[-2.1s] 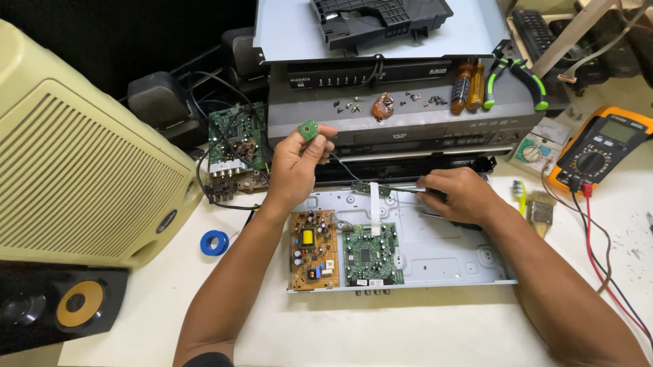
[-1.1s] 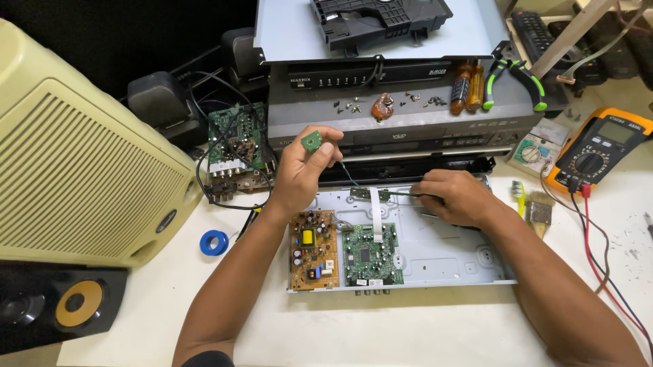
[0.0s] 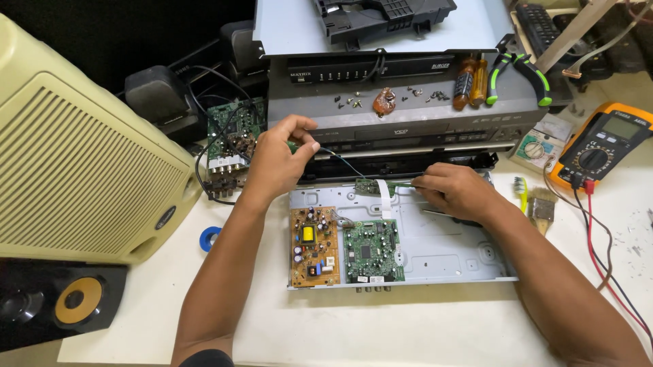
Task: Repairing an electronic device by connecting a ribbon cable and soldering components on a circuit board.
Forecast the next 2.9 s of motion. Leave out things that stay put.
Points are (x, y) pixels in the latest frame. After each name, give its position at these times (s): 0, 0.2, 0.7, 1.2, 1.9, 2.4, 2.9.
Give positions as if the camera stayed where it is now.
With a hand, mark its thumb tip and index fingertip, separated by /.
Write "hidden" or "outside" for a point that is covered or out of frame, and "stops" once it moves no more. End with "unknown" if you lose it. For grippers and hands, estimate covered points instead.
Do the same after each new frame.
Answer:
small square green circuit board: (293, 147) hidden hidden hidden (274, 199) stops
left hand: (314, 147)/(316, 128) (316, 167)/(322, 148) (315, 181)/(323, 165) (318, 191)/(321, 175) (356, 204)/(364, 180) (357, 194)/(364, 182) (356, 193)/(358, 182)

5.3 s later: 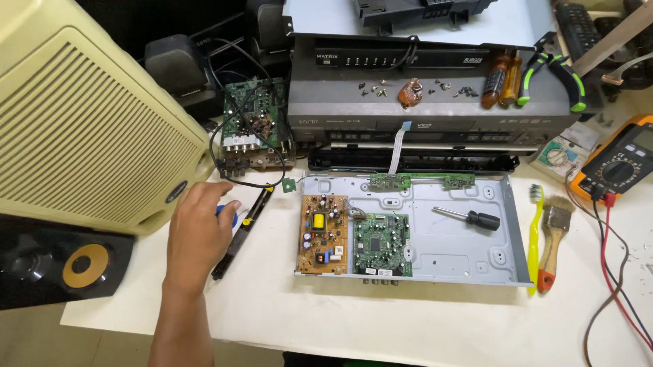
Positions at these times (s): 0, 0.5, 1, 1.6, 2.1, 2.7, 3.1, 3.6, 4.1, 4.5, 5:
blue solder wire spool: (225, 215) (230, 216) (230, 208) (314, 210) (394, 212) (385, 207) (377, 204) (345, 184) (350, 191) stops
wooden-handled soldering iron: hidden hidden (617, 277) (460, 184) (434, 184) (436, 181) (442, 180) (449, 194) (430, 206) (424, 209) (423, 209)
left hand: (237, 204)/(231, 188) (237, 219)/(234, 200) (241, 201)/(250, 197) (391, 185)/(397, 196) (419, 210)/(415, 211) (415, 214)/(408, 207) (405, 206)/(399, 202) (359, 181)/(355, 181) (358, 186)/(355, 187) stops

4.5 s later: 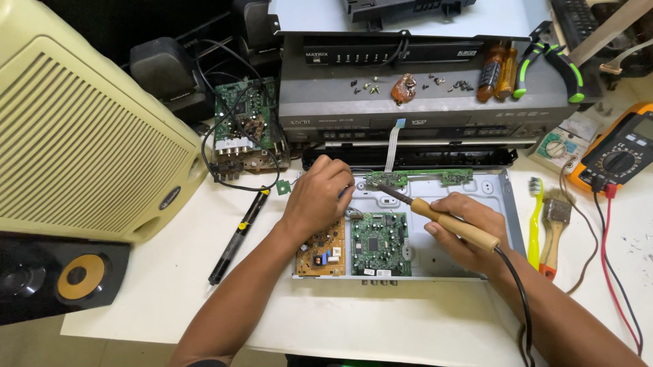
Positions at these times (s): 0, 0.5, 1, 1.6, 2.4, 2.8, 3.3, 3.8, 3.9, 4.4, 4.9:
blue solder wire spool: (344, 191) (348, 188) (347, 190) (348, 190) (347, 190) (348, 190) (382, 233) (382, 233) (382, 232) (379, 231) (375, 231)
wooden-handled soldering iron: (418, 206) (418, 207) (416, 207) (416, 206) (416, 207) (418, 207) (421, 224) (416, 230) (424, 227) (426, 222) (430, 219)
left hand: (353, 184)/(349, 187) (355, 184)/(352, 185) (355, 184)/(353, 186) (356, 185)/(354, 186) (355, 184)/(354, 185) (356, 184)/(354, 185) (401, 234)/(401, 234) (407, 244)/(401, 234) (403, 245)/(399, 228) (402, 232)/(396, 223) (399, 228)/(399, 225)
right hand: (428, 221)/(432, 207) (426, 221)/(430, 208) (426, 220)/(429, 208) (424, 221)/(429, 208) (427, 222)/(429, 208) (428, 224)/(429, 211) (420, 247)/(413, 250) (420, 252)/(414, 257) (426, 249)/(419, 253) (428, 251)/(419, 247) (431, 244)/(422, 243)

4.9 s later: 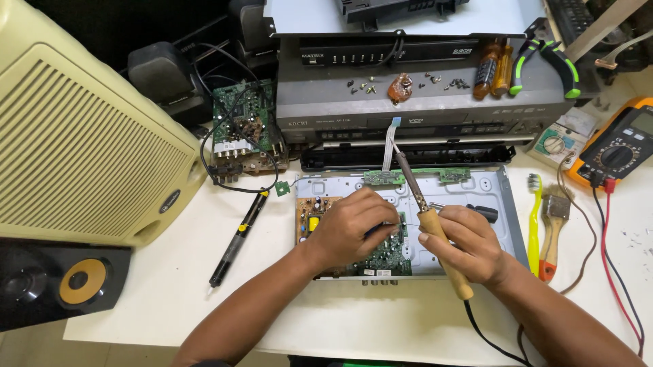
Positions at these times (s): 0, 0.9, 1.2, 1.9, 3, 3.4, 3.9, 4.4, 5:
blue solder wire spool: (373, 229) (367, 223) (373, 229) (356, 213) (346, 188) stops
wooden-handled soldering iron: (428, 217) (441, 214) (424, 221) (450, 208) (414, 216) stops
left hand: (397, 226)/(397, 223) (393, 218)/(392, 216) (399, 224)/(396, 223) (379, 203)/(382, 201) (355, 180)/(355, 179) stops
right hand: (429, 242)/(420, 241) (427, 231)/(427, 235) (419, 238)/(417, 245) (436, 231)/(435, 229) (419, 233)/(421, 221) (419, 230)/(419, 218) stops

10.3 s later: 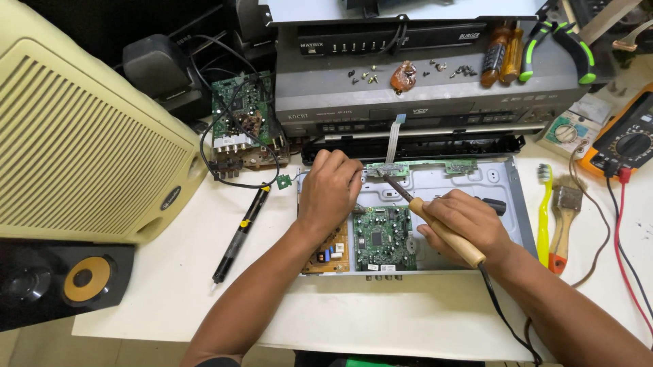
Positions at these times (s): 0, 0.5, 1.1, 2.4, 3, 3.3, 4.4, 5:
wooden-handled soldering iron: (416, 205) (419, 205) (423, 204) stops
right hand: (419, 223)/(422, 212) (421, 222)/(425, 210) (426, 218)/(429, 208) (429, 217)/(432, 207) (428, 217)/(431, 207) (434, 218)/(436, 208) (430, 221)/(431, 209) (430, 220)/(430, 209)

